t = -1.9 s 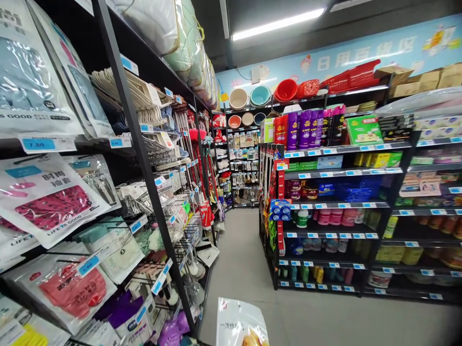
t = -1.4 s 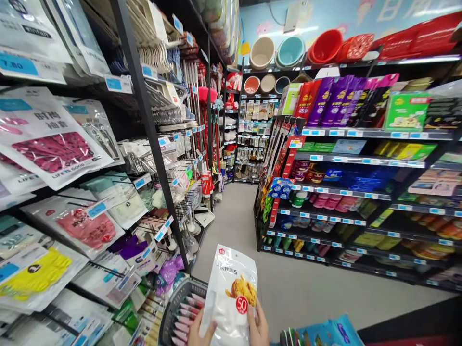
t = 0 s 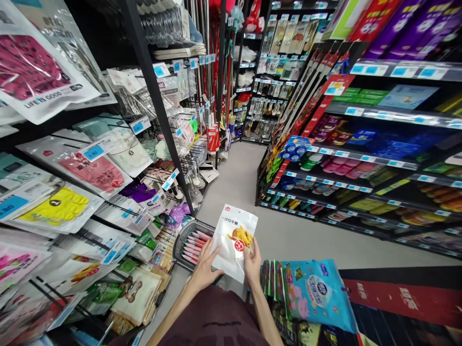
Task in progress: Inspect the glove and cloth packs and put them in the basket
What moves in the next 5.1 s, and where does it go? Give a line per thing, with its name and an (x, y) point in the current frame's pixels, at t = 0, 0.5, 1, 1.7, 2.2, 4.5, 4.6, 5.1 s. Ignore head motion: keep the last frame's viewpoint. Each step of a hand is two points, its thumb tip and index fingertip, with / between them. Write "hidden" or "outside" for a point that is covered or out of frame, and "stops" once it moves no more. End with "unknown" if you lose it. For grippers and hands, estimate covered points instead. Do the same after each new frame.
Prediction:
white disposable glove pack: (234, 242) (230, 245) (233, 250) (239, 255) (240, 254) (233, 252) (228, 248) (228, 248)
left hand: (220, 271)/(221, 246) (215, 257)/(218, 248) (223, 270)/(219, 256) (218, 256)/(216, 248) (219, 256)/(217, 249) (218, 260)/(215, 253) (215, 257)/(211, 252) (220, 264)/(218, 257)
right hand: (246, 246)/(254, 237) (243, 247)/(232, 254) (252, 247)/(256, 240) (263, 251)/(260, 248) (263, 249)/(261, 247) (255, 245)/(246, 243) (251, 243)/(243, 240) (240, 248)/(238, 241)

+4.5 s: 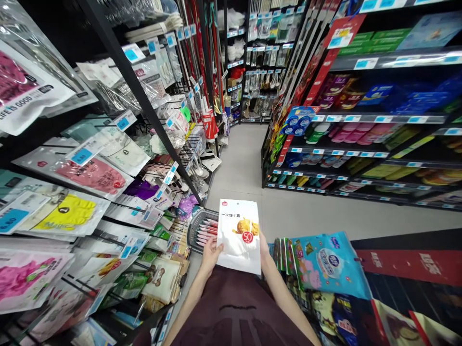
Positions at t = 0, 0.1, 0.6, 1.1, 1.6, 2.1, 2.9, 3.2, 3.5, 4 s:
white disposable glove pack: (239, 235) (234, 232) (234, 233) (238, 238) (227, 250) (220, 247) (147, 290) (123, 295) (113, 307) (110, 306)
left hand: (225, 244)/(222, 239) (222, 243)/(218, 238) (228, 249)/(226, 242) (227, 251)/(228, 247) (213, 245)/(215, 243) (205, 243)/(208, 240) (122, 296)/(134, 289) (107, 311)/(116, 304) (97, 320)/(103, 314) (92, 321)/(100, 314)
right hand: (261, 227)/(252, 226) (256, 225)/(248, 224) (246, 231)/(244, 224) (250, 229)/(249, 225) (235, 241)/(237, 238) (228, 237)/(228, 235) (145, 272)/(148, 269) (120, 285)/(126, 283) (110, 291)/(114, 289) (108, 291)/(112, 288)

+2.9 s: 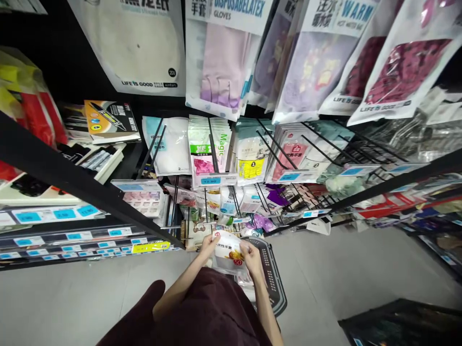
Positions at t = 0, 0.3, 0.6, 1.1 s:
white disposable glove pack: (229, 253) (215, 230) (208, 228) (207, 224)
left hand: (219, 234)/(220, 235) (204, 224)/(205, 225) (198, 221)/(199, 219) (197, 218)/(198, 218)
right hand: (241, 244)/(239, 241) (223, 226)/(222, 226) (218, 221)/(217, 220) (216, 219)/(216, 217)

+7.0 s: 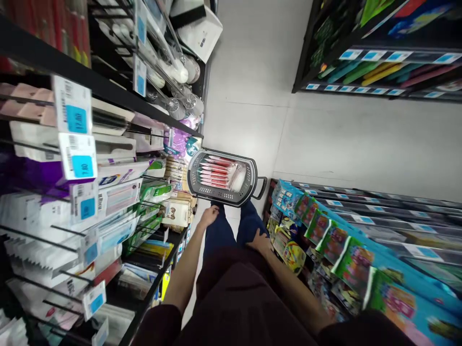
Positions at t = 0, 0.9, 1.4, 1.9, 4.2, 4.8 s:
white disposable glove pack: (238, 178) (241, 171) (243, 174) (242, 172) (183, 307) (188, 337)
left hand: (221, 212)/(224, 210) (241, 181)/(242, 177) (241, 177)/(240, 170) (240, 179)/(239, 174) (182, 318)/(182, 301) (178, 345)/(182, 318)
right hand: (248, 241)/(260, 229) (249, 217)/(262, 210) (253, 216)/(264, 210) (252, 220)/(263, 212) (197, 316)/(198, 296) (202, 342)/(202, 321)

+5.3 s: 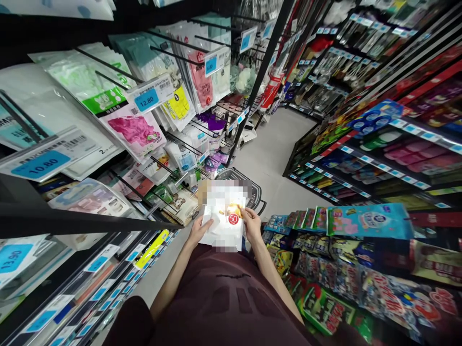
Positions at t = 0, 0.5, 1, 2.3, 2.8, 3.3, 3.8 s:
right hand: (242, 210)/(243, 208) (246, 224)/(247, 219) (248, 224)/(249, 219) (241, 223)/(243, 218) (244, 223)/(245, 218) (243, 219)/(243, 215) (251, 213)/(246, 213)

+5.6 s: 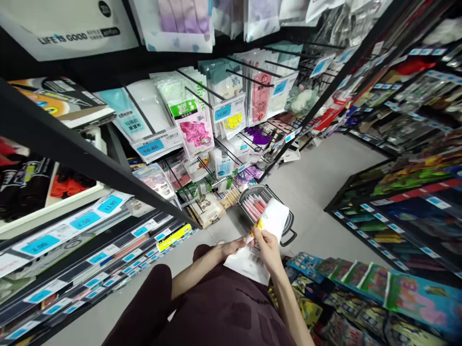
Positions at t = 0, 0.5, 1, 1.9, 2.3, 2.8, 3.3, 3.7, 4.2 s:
white disposable glove pack: (260, 242) (251, 229) (252, 225) (250, 226) (256, 223) (257, 226) (250, 230) stops
right hand: (256, 229)/(252, 243) (269, 232)/(278, 221) (273, 237)/(274, 231) (273, 235)/(274, 230) (278, 234)/(280, 231) (278, 238)/(280, 233) (272, 239)/(273, 234) stops

